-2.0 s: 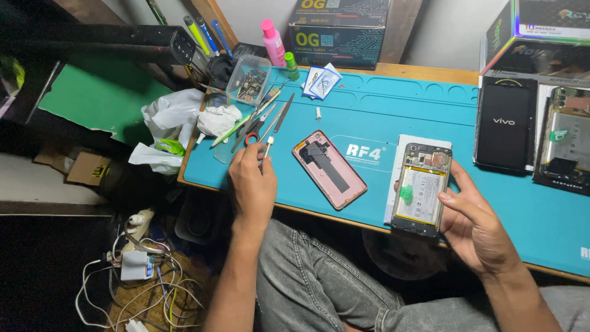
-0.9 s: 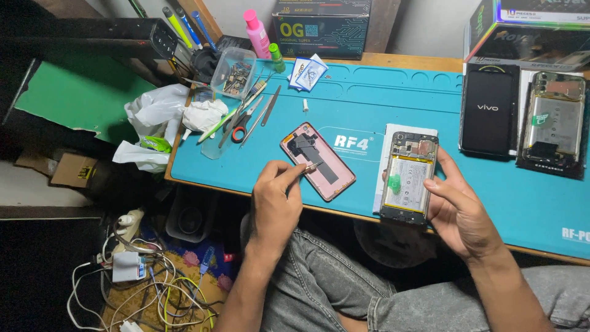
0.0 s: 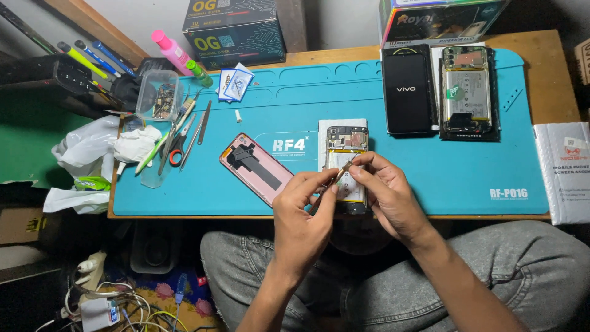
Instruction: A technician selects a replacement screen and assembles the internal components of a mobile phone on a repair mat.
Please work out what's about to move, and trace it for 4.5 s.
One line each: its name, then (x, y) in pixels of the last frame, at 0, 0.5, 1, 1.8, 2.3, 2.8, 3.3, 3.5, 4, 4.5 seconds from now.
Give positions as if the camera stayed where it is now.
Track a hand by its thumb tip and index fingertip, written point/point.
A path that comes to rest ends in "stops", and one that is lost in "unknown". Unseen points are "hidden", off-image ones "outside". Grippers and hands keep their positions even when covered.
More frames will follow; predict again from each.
opened phone with exposed battery: (348, 169) (349, 167) (347, 167) (346, 167) (408, 160) (424, 154) (419, 154) (417, 153) (418, 146) (418, 145)
metal pry tool with flat blade: (330, 184) (324, 196) (324, 198) (321, 193) (342, 197) (380, 186) (379, 185) (385, 178) (390, 169) (394, 163)
left hand: (334, 186)/(337, 167) (327, 197)/(334, 182) (328, 197)/(335, 182) (330, 193)/(330, 179) (351, 199)/(352, 179) (394, 189)/(394, 170) (391, 185)/(393, 166) (392, 184)/(393, 153) (395, 167)/(402, 152) (397, 160)/(397, 158)
right hand: (354, 169)/(351, 166) (358, 164)/(356, 160) (360, 165)/(358, 160) (353, 171)/(367, 117) (420, 151)/(423, 134) (428, 155)/(443, 138) (421, 156)/(437, 137) (419, 153)/(435, 137) (421, 146)/(427, 133) (420, 145)/(428, 131)

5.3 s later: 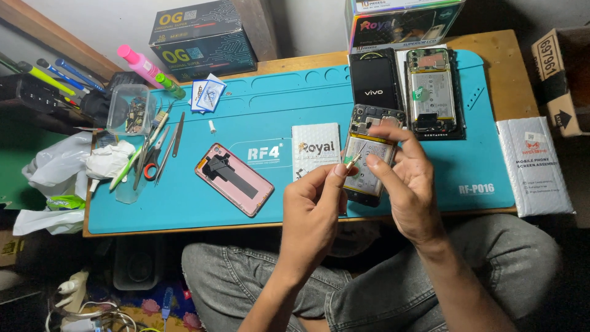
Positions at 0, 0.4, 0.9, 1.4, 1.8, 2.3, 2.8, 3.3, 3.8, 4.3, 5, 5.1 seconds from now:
metal pry tool with flat blade: (343, 172) (344, 172) (341, 173) (342, 175) (340, 175) (342, 177) (341, 178) (342, 178) (333, 179) (324, 168) (320, 173) (325, 166)
left hand: (340, 168)/(359, 174) (343, 169)/(360, 174) (337, 166)/(355, 174) (338, 170)/(354, 175) (335, 172)/(352, 176) (338, 179)/(355, 181) (337, 178)/(354, 179) (337, 180)/(353, 183) (333, 178)/(348, 178) (325, 169)/(336, 161) (331, 168)/(325, 147) (328, 166)/(318, 148)
right hand: (370, 153)/(375, 123) (360, 161)/(357, 155) (363, 159)/(360, 156) (360, 160)/(355, 157) (362, 157)/(356, 155) (365, 154)/(358, 151) (364, 155)/(356, 151) (363, 155)/(357, 151) (364, 155)/(380, 107) (365, 161)/(379, 127) (362, 163)/(371, 135) (363, 163)/(372, 135)

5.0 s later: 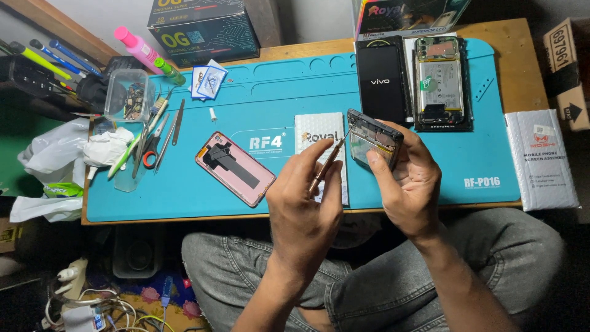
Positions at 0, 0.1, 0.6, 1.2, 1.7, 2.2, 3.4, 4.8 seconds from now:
opened phone with exposed battery: (373, 144) (374, 144) (376, 142) (375, 143) (368, 149) (369, 146) (377, 132) (376, 133)
metal pry tool with flat blade: (326, 166) (331, 158) (328, 165) (327, 165) (339, 176) (341, 179) (358, 180) (358, 180)
left hand: (337, 161)/(333, 139) (335, 158)/(324, 140) (342, 155)/(324, 133) (343, 153)/(331, 140) (351, 166)/(350, 153) (354, 172)/(354, 161) (370, 179)/(371, 162) (368, 178)/(370, 163)
right hand: (369, 156)/(380, 127) (369, 155)/(381, 126) (372, 155)/(381, 124) (372, 156)/(387, 121) (371, 151)/(363, 145) (375, 146)/(369, 141) (378, 159)/(394, 106) (375, 161)/(390, 110)

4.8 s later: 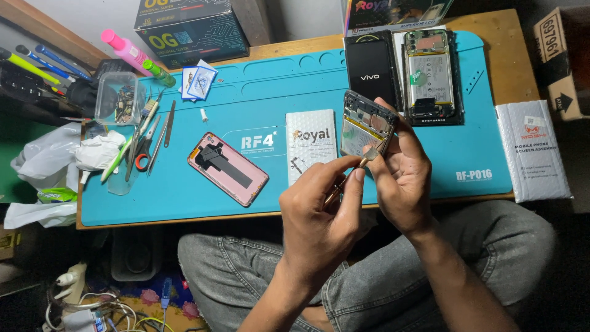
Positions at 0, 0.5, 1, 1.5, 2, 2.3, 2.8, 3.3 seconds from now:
opened phone with exposed battery: (367, 131) (368, 131) (367, 131) (365, 133) (367, 132) (364, 135) (336, 155) (317, 172)
metal pry tool with flat blade: (347, 179) (346, 179) (347, 179) (350, 176) (354, 177) (350, 175) (184, 187) (139, 186)
left hand: (358, 177)/(360, 162) (359, 177)/(359, 161) (360, 177)/(360, 161) (362, 170)/(345, 144) (372, 171)/(344, 129) (366, 172)/(351, 141) (196, 180)/(193, 170) (223, 163)/(220, 153)
right hand: (367, 159)/(380, 107) (367, 158)/(381, 107) (367, 157)/(379, 108) (372, 162)/(376, 109) (371, 164)/(378, 110) (370, 160)/(373, 112) (336, 161)/(348, 117) (317, 176)/(325, 136)

